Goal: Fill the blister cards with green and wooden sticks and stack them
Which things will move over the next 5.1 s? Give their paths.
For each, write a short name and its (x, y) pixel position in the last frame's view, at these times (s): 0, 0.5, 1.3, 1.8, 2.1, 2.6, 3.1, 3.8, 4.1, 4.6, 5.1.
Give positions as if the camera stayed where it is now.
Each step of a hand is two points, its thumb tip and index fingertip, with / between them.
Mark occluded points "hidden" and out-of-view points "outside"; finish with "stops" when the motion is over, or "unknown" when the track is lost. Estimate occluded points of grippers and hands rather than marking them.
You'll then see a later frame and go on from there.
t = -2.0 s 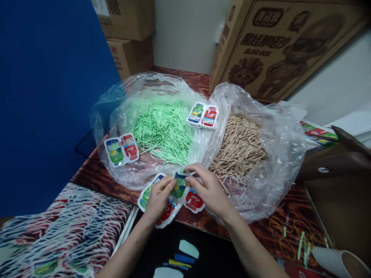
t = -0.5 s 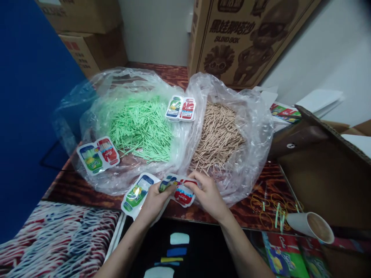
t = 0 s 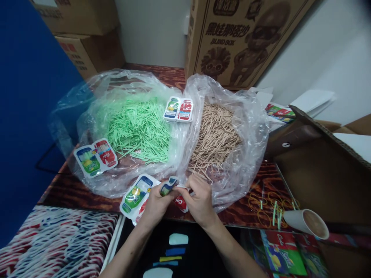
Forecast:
green and red twin-bottle pouch: (176, 193) (174, 168) (165, 163) (167, 165) (168, 166) (169, 176) (175, 189) (167, 185) (150, 173) (149, 177) (152, 180)
bunch of brown wooden sticks: hidden hidden hidden (199, 146) (202, 142) (206, 143) (194, 174) (194, 179) (196, 178) (197, 175) (207, 159)
left hand: (179, 190)/(176, 194) (181, 167)/(180, 165) (172, 160)/(171, 156) (173, 162)/(173, 159) (175, 165)/(173, 162) (177, 177)/(176, 172) (179, 189)/(181, 184) (172, 184)/(172, 177) (159, 173)/(155, 167) (157, 177)/(154, 172) (159, 179)/(155, 174)
right hand: (176, 184)/(187, 197) (172, 176)/(168, 170) (185, 149)/(189, 147) (197, 143)/(196, 144) (200, 142)/(201, 143) (204, 141)/(205, 139) (190, 174)/(189, 173) (190, 177)/(186, 179) (191, 177)/(186, 179) (195, 173)/(192, 175) (205, 158)/(204, 162)

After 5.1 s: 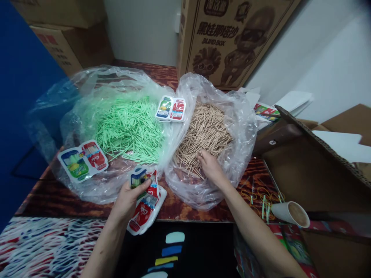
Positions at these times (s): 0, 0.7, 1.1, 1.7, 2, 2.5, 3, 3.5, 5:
green and red twin-bottle pouch: (145, 182) (143, 183) (145, 183) (145, 185) (148, 186) (151, 185) (151, 185) (163, 188) (165, 182)
bunch of brown wooden sticks: (201, 158) (195, 161) (210, 157) (190, 170) (189, 175) (187, 177) (186, 176) (186, 159) (172, 175)
left hand: (152, 182)/(149, 177) (150, 183)/(147, 178) (152, 182)/(150, 178) (154, 184)/(151, 180) (155, 185)/(153, 181) (159, 184)/(155, 179) (157, 185)/(155, 185) (166, 186)/(165, 188) (165, 181)/(165, 184)
right hand: (199, 158)/(197, 162) (198, 162)/(194, 162) (209, 160)/(214, 164) (185, 171)/(184, 169) (184, 174)/(182, 177) (184, 175)/(180, 177) (183, 174)/(180, 175) (186, 152)/(185, 153) (180, 167)/(174, 158)

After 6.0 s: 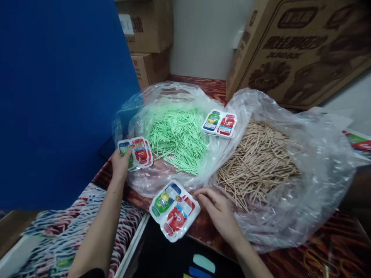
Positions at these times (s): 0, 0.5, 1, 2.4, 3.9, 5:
bunch of green sticks: hidden hidden (193, 154) (193, 180) (200, 186) (203, 198)
right hand: (201, 194)/(196, 197) (184, 166)/(182, 165) (191, 152)/(190, 156) unknown

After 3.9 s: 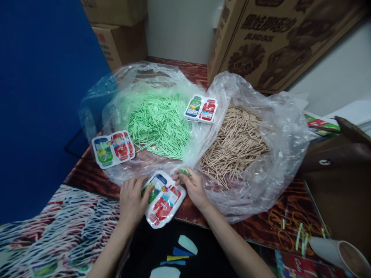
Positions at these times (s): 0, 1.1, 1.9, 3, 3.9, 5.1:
green and red twin-bottle pouch: (162, 198) (159, 198) (158, 202) (154, 197) (184, 202) (189, 197)
bunch of green sticks: (184, 172) (188, 182) (188, 183) (180, 153) (195, 159) (182, 186)
left hand: (151, 186)/(147, 180) (149, 182)/(148, 185) (155, 189)/(146, 185) (150, 180)/(152, 182) (174, 183)/(176, 187) (177, 181)/(181, 179)
right hand: (180, 173)/(176, 174) (183, 181)/(178, 185) (184, 181)/(179, 185) (181, 157)/(176, 159) (190, 150)/(191, 153) (190, 187)/(181, 176)

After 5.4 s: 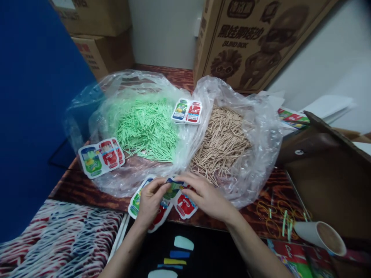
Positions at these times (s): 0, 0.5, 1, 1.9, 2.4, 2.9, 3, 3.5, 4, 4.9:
green and red twin-bottle pouch: (181, 198) (187, 207) (185, 197) (174, 193) stops
bunch of green sticks: (173, 189) (178, 197) hidden hidden hidden hidden hidden hidden hidden hidden
bunch of brown wooden sticks: hidden hidden hidden hidden hidden hidden hidden (218, 147) (221, 141) (208, 178)
left hand: (168, 185)/(169, 184) (184, 204)/(187, 203) (189, 193)/(186, 198) (177, 190)/(177, 188) stops
right hand: (183, 190)/(171, 180) (189, 191)/(199, 201) (202, 179)/(199, 187) (212, 173)/(207, 164) (208, 173)/(205, 166) (208, 170)/(204, 167) (208, 168)/(204, 166) (215, 147)/(215, 151) (223, 135)/(221, 140) (208, 172)/(206, 170)

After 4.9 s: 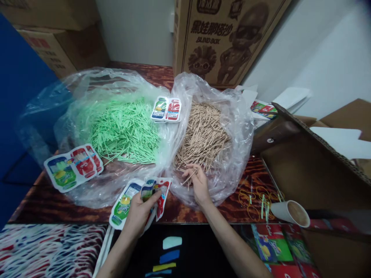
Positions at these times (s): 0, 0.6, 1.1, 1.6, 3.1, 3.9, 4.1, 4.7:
green and red twin-bottle pouch: (156, 195) (155, 194) (153, 194) (154, 193) (146, 189) (139, 190) (139, 192) (144, 193)
bunch of brown wooden sticks: (190, 175) (189, 176) (193, 170) (188, 174) (190, 179) (195, 171) (195, 165) (194, 170)
left hand: (161, 192)/(160, 189) (159, 191)/(159, 188) (158, 192)/(158, 189) (159, 190)/(158, 188) (154, 185)/(151, 179) (147, 186)/(146, 181) (146, 189)/(145, 182) (152, 191)/(152, 187)
right hand: (190, 169)/(188, 167) (193, 172)/(188, 171) (191, 167)/(191, 173) (184, 173)/(184, 170) (185, 177)/(181, 178) (194, 167)/(192, 168) (192, 163)/(195, 168) (197, 177)/(193, 176)

